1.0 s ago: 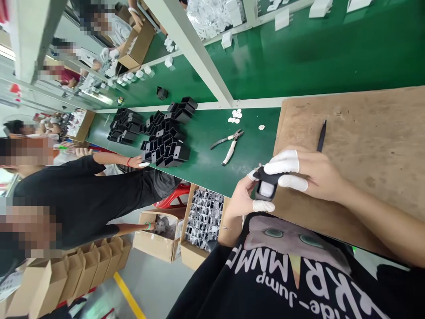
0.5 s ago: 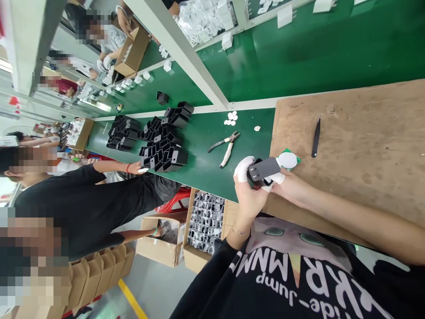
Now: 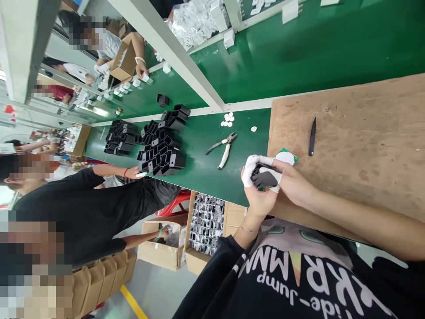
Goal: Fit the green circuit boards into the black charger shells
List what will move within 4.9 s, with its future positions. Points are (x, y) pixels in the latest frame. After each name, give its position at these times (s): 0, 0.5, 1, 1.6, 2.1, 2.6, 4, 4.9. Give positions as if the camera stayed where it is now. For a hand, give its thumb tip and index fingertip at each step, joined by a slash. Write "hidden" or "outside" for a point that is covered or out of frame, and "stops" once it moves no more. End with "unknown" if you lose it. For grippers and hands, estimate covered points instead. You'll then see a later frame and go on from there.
black charger shell with fitted board and plug cover: (263, 177) (254, 137) (286, 117) (356, 74) (356, 74) (356, 74) hidden hidden
black charger shell: (177, 160) (177, 160) (177, 160) (181, 161) (187, 160) (252, 185) (302, 191) (277, 181)
green circuit board with white pad and wired plug cover: (286, 159) (286, 159) (286, 159) (286, 159) (284, 161) (312, 145) (296, 164) (318, 158)
left hand: (276, 179)/(255, 164) (261, 181)/(235, 160) (193, 188)/(176, 184) (182, 163)/(174, 160) (192, 162)/(181, 158) (251, 192)/(261, 174) (308, 200)/(306, 180) (294, 195)/(274, 167)
right hand: (259, 171)/(249, 159) (255, 146)/(259, 131) unknown

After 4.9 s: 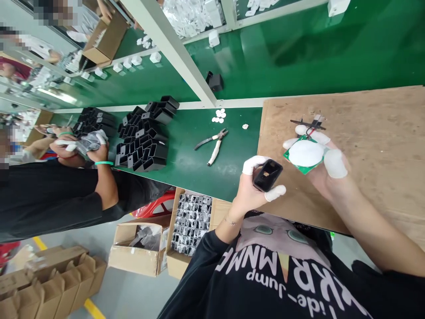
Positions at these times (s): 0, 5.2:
green circuit board with white pad and wired plug cover: (305, 154) (281, 174)
left hand: (283, 189)/(265, 162) (288, 177)/(276, 146)
right hand: (328, 151)/(301, 132) (282, 191)/(289, 184)

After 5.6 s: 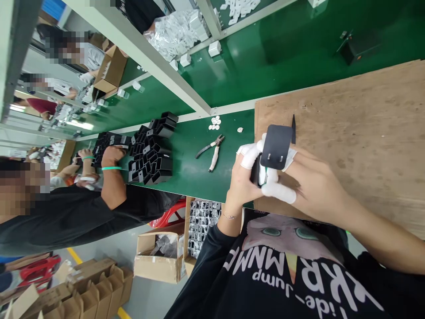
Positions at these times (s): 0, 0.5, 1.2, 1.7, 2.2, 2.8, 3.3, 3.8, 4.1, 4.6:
black charger shell: (258, 171) (247, 170) (243, 176) (236, 183) (226, 183) (216, 184) (221, 186) (226, 184) (232, 178) (242, 180)
green circuit board with white pad and wired plug cover: (264, 174) (248, 171) (242, 177) hidden hidden hidden hidden hidden hidden hidden
left hand: (283, 184)/(266, 145) (264, 180)/(250, 156) (254, 178)/(244, 166) (245, 188)/(237, 179) (232, 189)/(222, 181) (223, 189)/(217, 185) (225, 191)/(219, 189) (228, 189)/(221, 187) (223, 178)/(225, 174) (233, 176)/(242, 173)
right hand: (262, 184)/(267, 173) (250, 187)/(251, 150) (246, 164)/(241, 164) (245, 190)/(242, 189) (261, 170)/(256, 172) (264, 168)/(255, 167) (261, 167)/(253, 166) (258, 170)/(251, 170) (255, 183)/(248, 167) (252, 198)/(253, 171)

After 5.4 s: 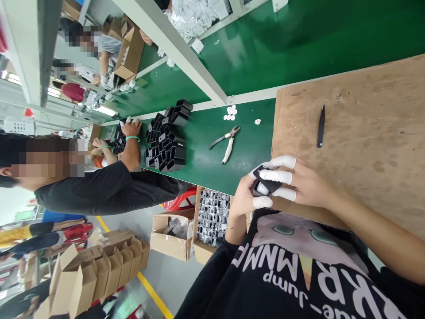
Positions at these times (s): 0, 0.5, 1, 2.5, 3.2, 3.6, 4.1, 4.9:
black charger shell: (265, 183) (268, 180) (276, 171) (281, 173) (284, 170) (283, 169) (282, 169) (295, 148)
green circuit board with white pad and wired plug cover: (263, 188) (270, 183) hidden hidden hidden (281, 169) (282, 168) hidden
left hand: (266, 204)/(271, 168) (286, 198)/(271, 162) (289, 180)/(272, 157) (287, 181)/(284, 157) (270, 170)/(268, 168) (260, 167)/(263, 168) (261, 163)/(266, 161) (250, 176)/(242, 163)
right hand: (271, 188)/(261, 175) (272, 173)/(272, 153) (272, 163)/(263, 163) unknown

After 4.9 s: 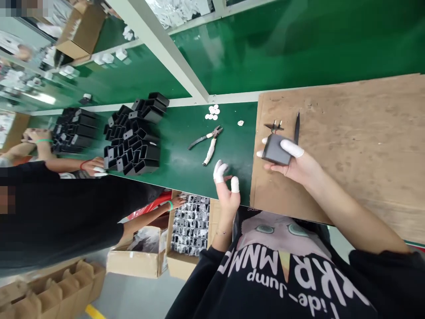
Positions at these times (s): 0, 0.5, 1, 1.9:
black charger shell: (277, 150) (293, 126) (325, 64) outside
left hand: (234, 177)/(226, 164) (237, 181)/(229, 168) (236, 181)/(229, 171) (260, 165)/(268, 147)
right hand: (277, 142)/(265, 142) (296, 109)/(276, 124) (319, 70)/(340, 50) (336, 173)/(323, 166)

